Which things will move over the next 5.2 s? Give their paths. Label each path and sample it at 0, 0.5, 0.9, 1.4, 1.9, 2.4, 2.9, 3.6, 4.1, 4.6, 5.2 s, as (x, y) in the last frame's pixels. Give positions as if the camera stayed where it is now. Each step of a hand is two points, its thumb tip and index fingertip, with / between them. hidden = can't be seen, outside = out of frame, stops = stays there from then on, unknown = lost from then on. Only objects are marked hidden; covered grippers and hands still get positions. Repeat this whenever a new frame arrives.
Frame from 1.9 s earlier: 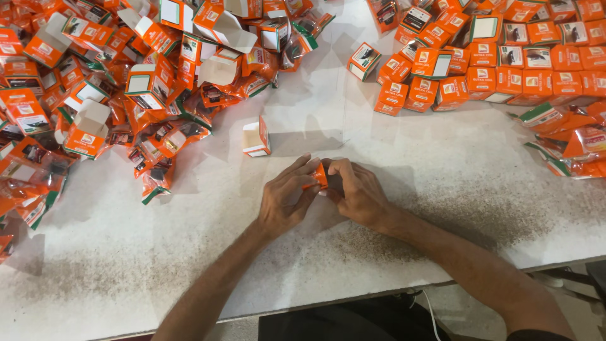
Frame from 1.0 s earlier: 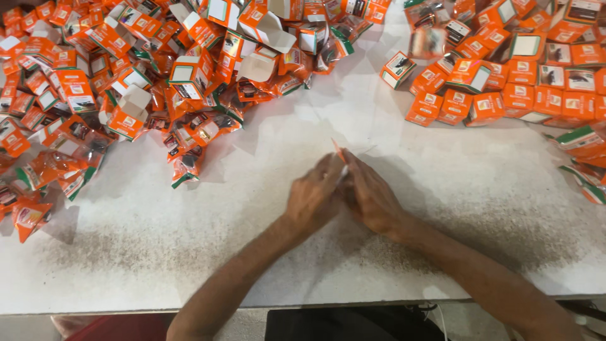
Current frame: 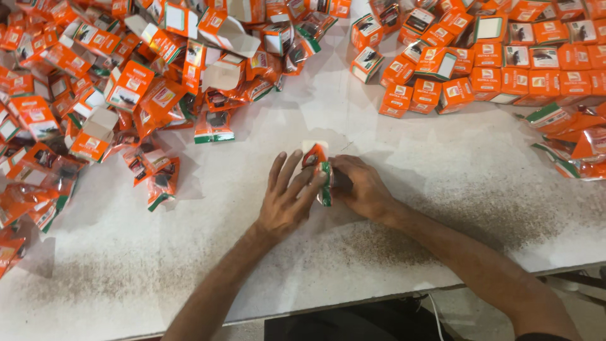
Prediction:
small orange carton: (319, 169) (326, 176) (316, 171) (312, 171) (325, 171) (327, 169) (421, 88) stops
small orange carton: (223, 75) (223, 75) (223, 75) (223, 75) (223, 75) (223, 75) (223, 75) (228, 74) (350, 154) (345, 166) (328, 162)
small orange carton: (366, 63) (366, 63) (366, 63) (366, 63) (366, 63) (366, 63) (385, 69) (362, 68) stops
orange and green plastic packet: hidden hidden hidden hidden hidden hidden hidden (328, 108) (332, 111) (325, 162) (328, 164)
left hand: (307, 190)/(319, 173) (328, 173)/(324, 167) (318, 172)/(310, 166) (316, 170)/(314, 169) (322, 181)/(317, 170) (321, 190)/(327, 176) (365, 95)/(381, 48) (213, 82)/(206, 67) (325, 123)/(345, 99) (314, 175)/(318, 169) (331, 162)/(316, 137)
right hand: (331, 194)/(329, 165) (328, 194)/(330, 160) (329, 189)/(324, 159) (328, 181)/(321, 160) (327, 185)/(331, 163) (341, 181)/(328, 153) (363, 144)/(370, 108) (340, 156)/(350, 120) (344, 168)/(353, 146) (333, 181)/(335, 150) (334, 182)/(334, 150)

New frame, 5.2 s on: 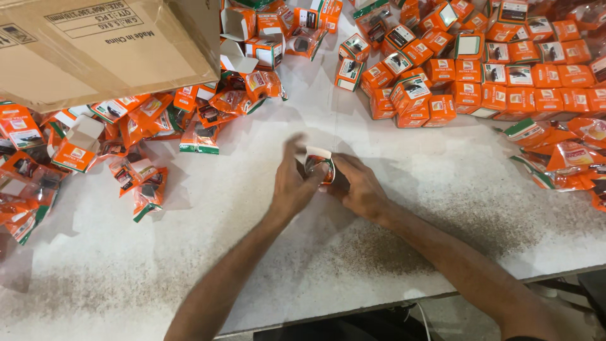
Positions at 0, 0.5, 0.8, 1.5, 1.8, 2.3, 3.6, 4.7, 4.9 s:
small orange carton: (320, 169) (318, 172) (319, 169) (324, 170) (325, 170) (325, 173) (449, 91) stops
small orange carton: (237, 57) (237, 57) (237, 57) (237, 57) (237, 57) (237, 57) (330, 181) (314, 203) (309, 208)
orange and green plastic packet: (264, 84) (264, 84) (264, 84) (264, 84) (264, 84) (264, 84) (278, 104) (317, 197) (309, 201)
left hand: (322, 168)/(306, 143) (306, 176)/(319, 166) (320, 165)/(316, 163) (319, 184)/(319, 174) (316, 180)/(320, 171) (315, 202)/(323, 183) (287, 114)/(296, 96) (317, 194)/(318, 185) (308, 195)/(298, 173)
right hand: (326, 189)/(325, 155) (328, 188)/(320, 161) (328, 186)/(328, 169) (327, 185)/(333, 162) (329, 185)/(327, 166) (332, 192)/(328, 182) (330, 192)/(334, 161) (317, 212)/(320, 179) (314, 217)/(321, 181)

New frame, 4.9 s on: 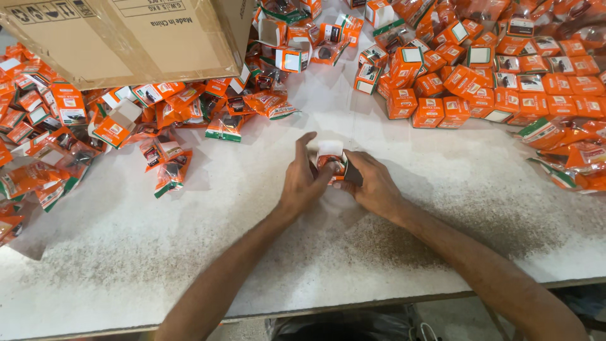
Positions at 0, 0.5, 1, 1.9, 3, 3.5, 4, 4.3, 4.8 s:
small orange carton: (332, 164) (332, 168) (338, 179) (336, 176) (421, 121) stops
small orange carton: (292, 59) (292, 59) (292, 59) (292, 59) (301, 61) (336, 154) (316, 171) (316, 179) (307, 179)
orange and green plastic packet: (270, 104) (270, 104) (270, 104) (270, 104) (270, 104) (296, 138) (314, 177) (313, 182) (308, 181)
left hand: (329, 165)/(320, 145) (321, 166)/(327, 169) (332, 189)/(339, 170) (328, 199)/(335, 186) (285, 164)/(287, 140) (288, 150)/(294, 125) (309, 193)/(310, 172) (307, 189)/(303, 173) (300, 176)/(303, 163)
right hand: (333, 188)/(342, 151) (344, 189)/(336, 162) (340, 189)/(352, 165) (336, 200)/(339, 157) (290, 83)/(295, 53) (338, 174)/(338, 141) (328, 199)/(319, 168) (318, 200)/(320, 166) (322, 202)/(323, 162)

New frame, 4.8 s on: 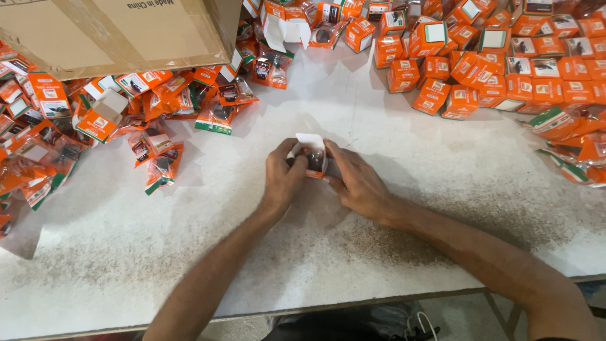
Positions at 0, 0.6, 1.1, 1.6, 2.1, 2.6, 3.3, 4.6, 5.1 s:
small orange carton: (312, 159) (314, 160) (320, 164) (322, 164) (398, 97) stops
small orange carton: (274, 27) (274, 27) (274, 27) (274, 27) (280, 12) (324, 139) (340, 164) (325, 163) (321, 167)
orange and green plastic packet: (217, 117) (217, 117) (217, 117) (217, 117) (217, 117) (217, 117) (315, 168) (325, 166) (321, 168)
left hand: (305, 155)/(308, 141) (313, 156)/(307, 156) (316, 172)/(315, 159) (311, 181)/(319, 163) (279, 2)/outside (260, 127)/(261, 115) (310, 177)/(309, 159) (316, 164)/(310, 145) (318, 162)/(320, 165)
right hand: (327, 181)/(329, 140) (331, 180)/(321, 158) (329, 180)/(330, 152) (333, 175)/(322, 147) (352, 134)/(360, 100) (326, 161)/(332, 130) (331, 184)/(335, 158) (326, 190)/(326, 157) (326, 186)/(326, 160)

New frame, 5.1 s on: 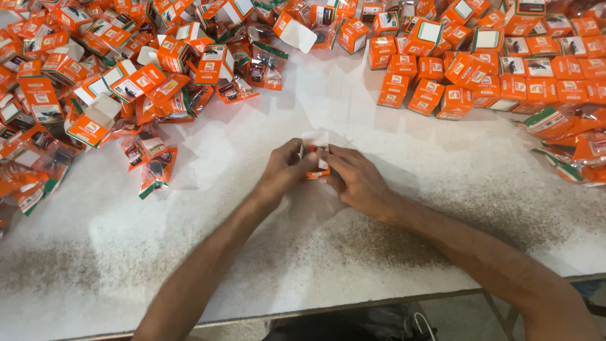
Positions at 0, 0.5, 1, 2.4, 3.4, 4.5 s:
small orange carton: (316, 159) (324, 166) (325, 165) (379, 108) stops
small orange carton: (294, 32) (294, 32) (294, 32) (346, 126) (330, 164) (322, 165)
orange and green plastic packet: (266, 67) (266, 67) (266, 67) (265, 63) (325, 167) (322, 169)
left hand: (313, 154)/(315, 158) (314, 161)/(322, 146) (316, 177)/(318, 167) (294, 76)/(294, 42) (317, 179)/(324, 157) (319, 160)/(317, 159)
right hand: (322, 179)/(321, 152) (321, 181)/(333, 156) (321, 182)/(334, 152) (345, 146)/(352, 114) (323, 189)/(327, 155) (325, 186)/(330, 164)

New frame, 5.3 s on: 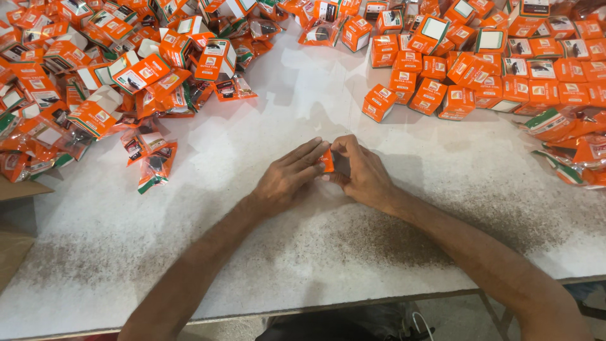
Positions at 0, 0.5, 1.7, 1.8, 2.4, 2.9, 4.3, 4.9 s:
small orange carton: (379, 102) (379, 102) (379, 102) (379, 102) (379, 102) (379, 102) (379, 102) (412, 94)
small orange carton: (327, 161) (324, 161) (347, 91) (347, 91) (347, 91) (347, 91) (347, 91) (360, 70)
small orange carton: (215, 60) (215, 60) (325, 134) (323, 136) (324, 155) (317, 157) (320, 158) hidden
orange and green plastic packet: (234, 89) (234, 89) (249, 101) (272, 120) (318, 153) (317, 159) hidden hidden
left hand: (310, 177)/(318, 168) (315, 180)/(321, 169) (257, 98)/(248, 71) (277, 119)/(267, 95) (317, 168)/(318, 145) (312, 152)/(298, 134) (315, 180)/(317, 168) (281, 176)/(274, 156)
right hand: (323, 177)/(337, 147) (322, 179)/(333, 144) (330, 153)/(334, 117) (329, 154)/(333, 120) (330, 176)/(325, 144) (323, 177)/(326, 139) (321, 178)/(323, 141) (354, 81)/(369, 46)

